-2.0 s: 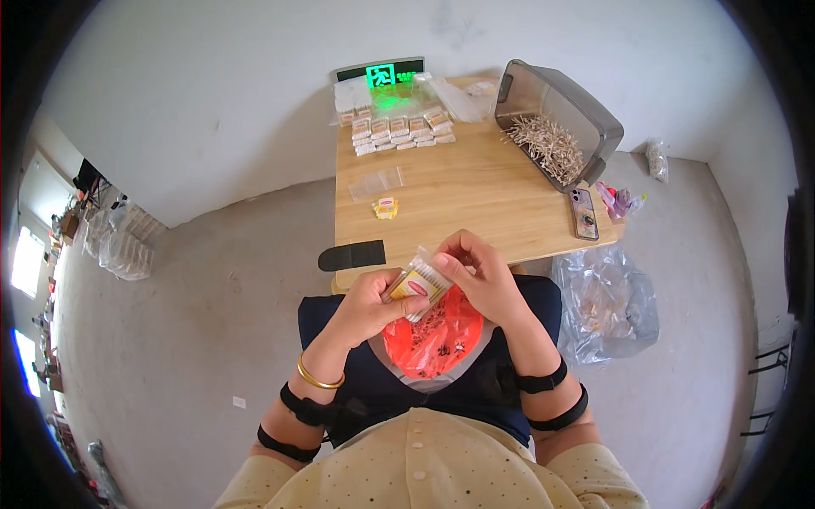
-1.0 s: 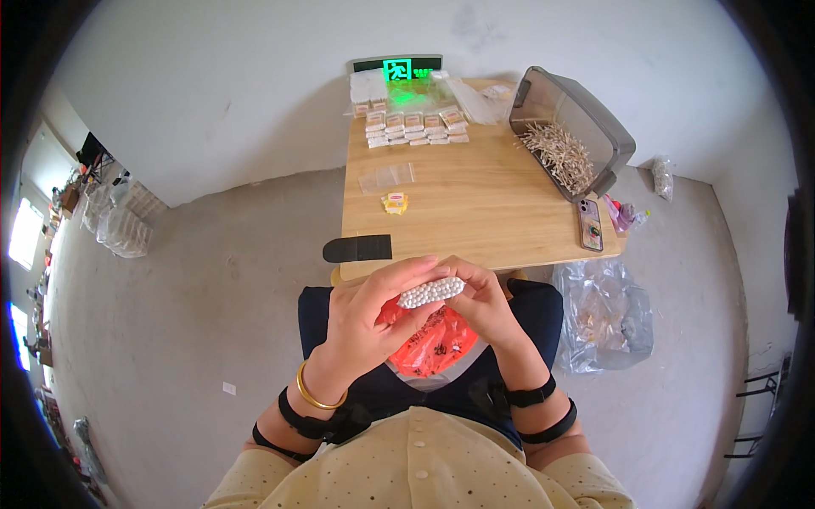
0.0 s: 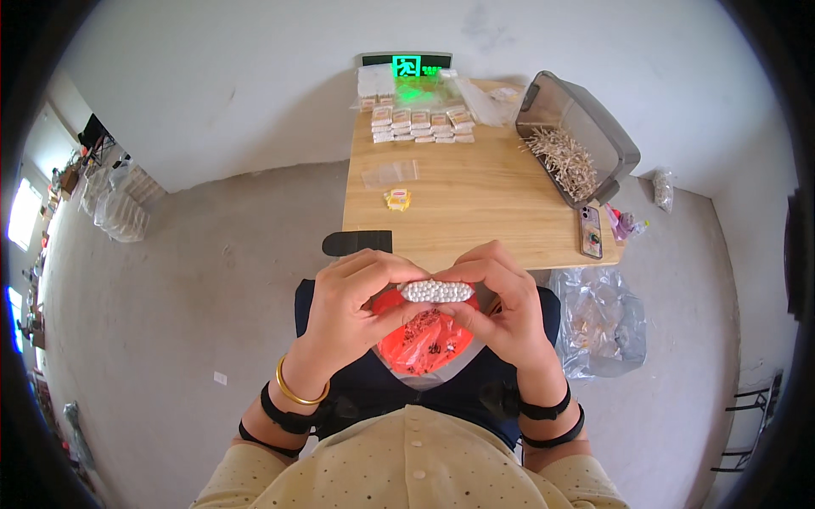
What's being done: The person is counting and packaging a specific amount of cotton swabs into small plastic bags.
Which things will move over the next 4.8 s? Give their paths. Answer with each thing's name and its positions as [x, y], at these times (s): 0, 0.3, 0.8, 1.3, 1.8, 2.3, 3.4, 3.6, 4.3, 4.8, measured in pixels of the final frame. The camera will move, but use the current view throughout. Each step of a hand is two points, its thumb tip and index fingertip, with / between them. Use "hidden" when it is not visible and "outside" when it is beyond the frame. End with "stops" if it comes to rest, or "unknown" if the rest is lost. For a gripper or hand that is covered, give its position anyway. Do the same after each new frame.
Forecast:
small clear bag of cotton swabs with yellow label: [437, 293] [441, 308] [445, 330] [435, 322] [434, 335] [431, 343] [438, 375] [439, 373] [442, 358] [442, 362]
left hand: [425, 302]/[420, 279] [427, 319]/[425, 293] [431, 333]/[432, 313] [415, 335]/[424, 331] [422, 343]/[430, 345] [418, 363]/[422, 366] [423, 385]/[424, 370] [420, 387]/[417, 361] [427, 379]/[421, 345] [426, 375]/[423, 349]
right hand: [443, 311]/[446, 280] [446, 322]/[447, 295] [447, 335]/[449, 309] [454, 354]/[454, 355] [452, 363]/[458, 359] [450, 375]/[448, 372] [440, 382]/[439, 369] [433, 382]/[439, 357] [433, 376]/[446, 346] [430, 374]/[445, 347]

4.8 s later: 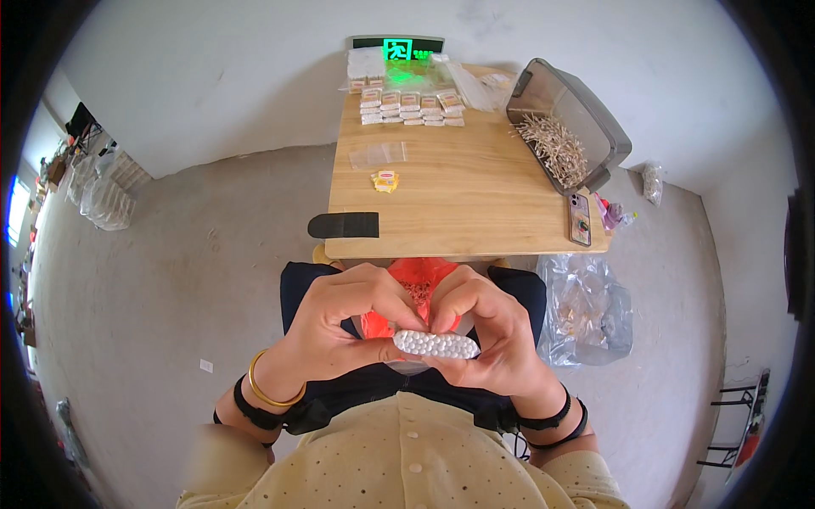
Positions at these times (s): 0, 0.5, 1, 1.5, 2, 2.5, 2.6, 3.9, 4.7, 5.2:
small clear bag of cotton swabs with yellow label: [434, 344] [429, 334] [428, 312] [424, 299] [410, 253] [414, 244] [414, 244] [414, 378] [421, 406] [454, 364]
left hand: [417, 358]/[414, 330] [414, 343]/[407, 318] [411, 323]/[417, 290] [416, 314]/[418, 283] [393, 244]/[384, 232] [401, 231]/[390, 203] [403, 231]/[393, 201] [402, 368]/[425, 347] [386, 411]/[391, 395] [421, 372]/[434, 353]
right hand: [421, 356]/[437, 329] [428, 348]/[430, 317] [430, 329]/[442, 296] [434, 318]/[443, 284] [455, 257]/[439, 255] [459, 225]/[452, 248] [459, 226]/[453, 248] [463, 404]/[470, 368] [431, 416]/[431, 392] [451, 383]/[467, 346]

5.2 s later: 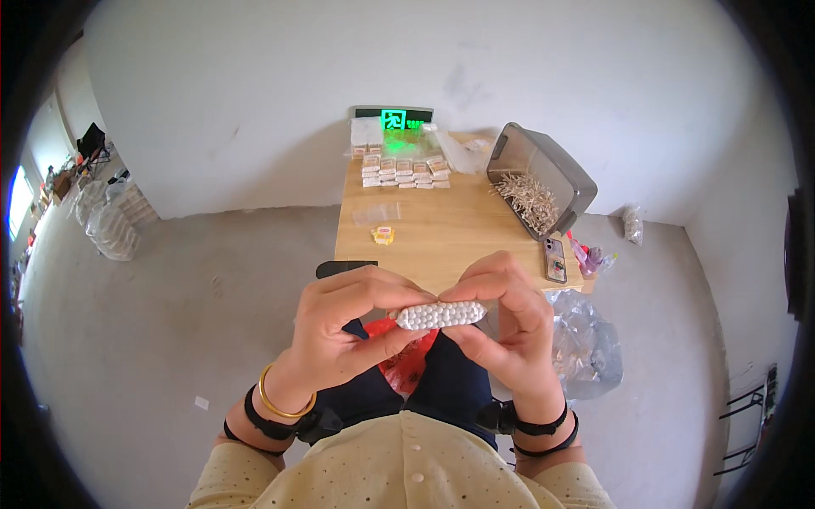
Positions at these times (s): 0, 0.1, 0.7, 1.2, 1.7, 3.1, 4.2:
small clear bag of cotton swabs with yellow label: [441, 314] [445, 317] [454, 320] [451, 295] [457, 290] [444, 251] [440, 244]
left hand: [419, 327]/[427, 303] [421, 326]/[430, 301] [437, 329]/[430, 302] [422, 313]/[431, 305] [422, 297]/[421, 232] [442, 295]/[428, 195] [444, 281]/[422, 184]
right hand: [440, 332]/[447, 298] [439, 331]/[446, 299] [450, 333]/[453, 306] [455, 339]/[459, 319] [456, 332]/[463, 324] [468, 306]/[466, 273] [461, 293]/[470, 262]

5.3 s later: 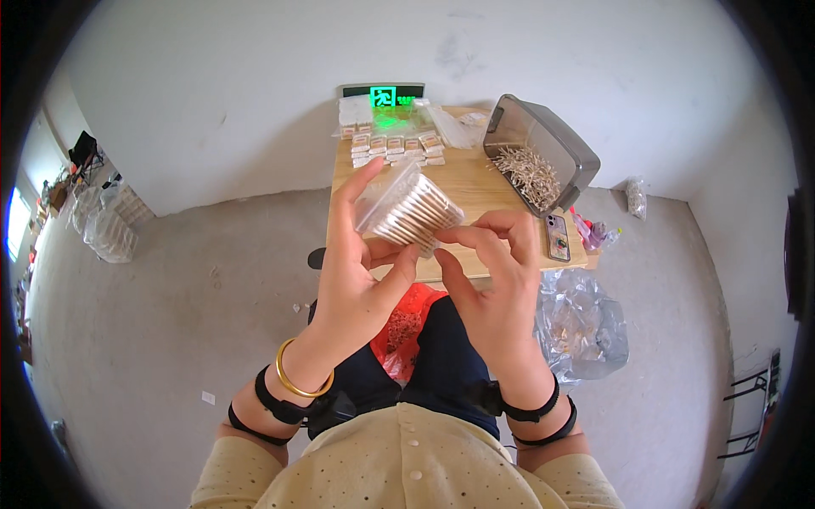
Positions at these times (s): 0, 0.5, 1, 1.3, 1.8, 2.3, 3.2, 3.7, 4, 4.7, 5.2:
small clear bag of cotton swabs with yellow label: [411, 213] [406, 213] [397, 214] [405, 208] [411, 239] [406, 271] [405, 278] [414, 265] [418, 262] [407, 272] [411, 276]
left hand: [411, 252]/[376, 165] [410, 248]/[378, 175] [383, 224]/[390, 209] [383, 223]/[394, 212] [405, 274]/[407, 249] [387, 284]/[386, 250] [394, 290]/[385, 267] [407, 280]/[394, 254] [418, 279]/[404, 256] [397, 265]/[387, 243] [400, 264]/[393, 224]
right hand: [446, 261]/[450, 237] [435, 248]/[446, 237] [428, 240]/[446, 230] [421, 242]/[428, 223] [439, 245]/[437, 235] [428, 277]/[430, 252] [424, 293]/[432, 262] [425, 271]/[439, 241] [432, 267]/[444, 240] [423, 268]/[432, 238] [427, 268]/[430, 254]

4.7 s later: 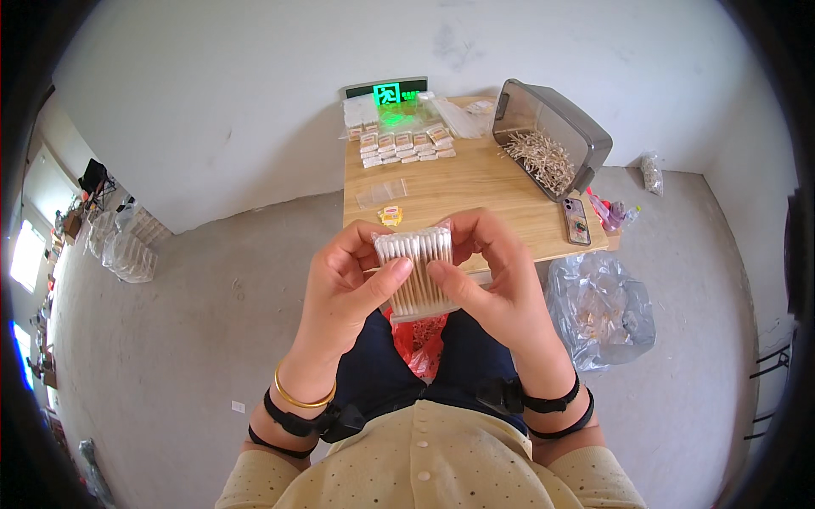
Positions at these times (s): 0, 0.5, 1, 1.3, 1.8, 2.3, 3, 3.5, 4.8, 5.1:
small clear bag of cotton swabs with yellow label: [418, 272] [421, 275] [423, 263] [424, 265] [433, 266] [425, 265] [425, 270] [421, 268] [409, 260] [410, 256]
left hand: [406, 266]/[395, 244] [409, 264]/[399, 224] [418, 271]/[414, 245] [417, 268]/[413, 247] [425, 274]/[423, 254] [423, 269]/[399, 220] [420, 270]/[400, 228] [419, 268]/[398, 228] [415, 262]/[407, 238] [421, 270]/[413, 244]
right hand: [433, 266]/[441, 235] [437, 266]/[440, 251] [435, 269]/[444, 240] [436, 272]/[446, 245] [442, 274]/[448, 246] [452, 266]/[444, 247] [450, 267]/[443, 250] [436, 270]/[442, 253] [424, 273]/[434, 250] [431, 275]/[440, 252]

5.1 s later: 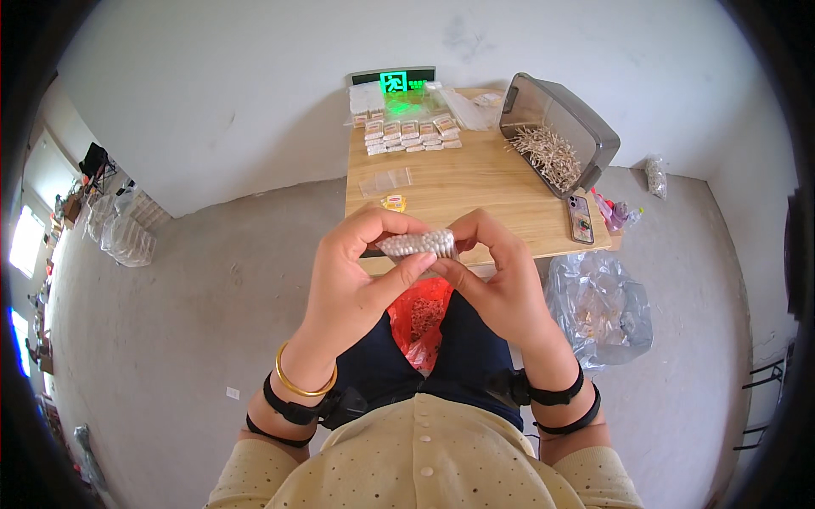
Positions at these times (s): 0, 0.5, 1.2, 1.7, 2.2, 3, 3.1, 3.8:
small clear bag of cotton swabs with yellow label: [418, 247] [439, 278] [418, 234] [415, 261] [420, 246] [415, 239] [417, 242] [467, 297]
left hand: [429, 262]/[421, 234] [450, 293]/[434, 241] [394, 234]/[381, 225] [365, 224]/[406, 250] [367, 206]/[405, 238] [423, 237]/[416, 200] [432, 245]/[425, 203] [468, 308]/[488, 253]
right hand: [438, 267]/[448, 244] [447, 282]/[434, 249] [451, 245]/[451, 234] [452, 241]/[463, 253] [449, 236]/[464, 256] [441, 268]/[439, 259] [442, 269]/[439, 258] [455, 276]/[451, 268]

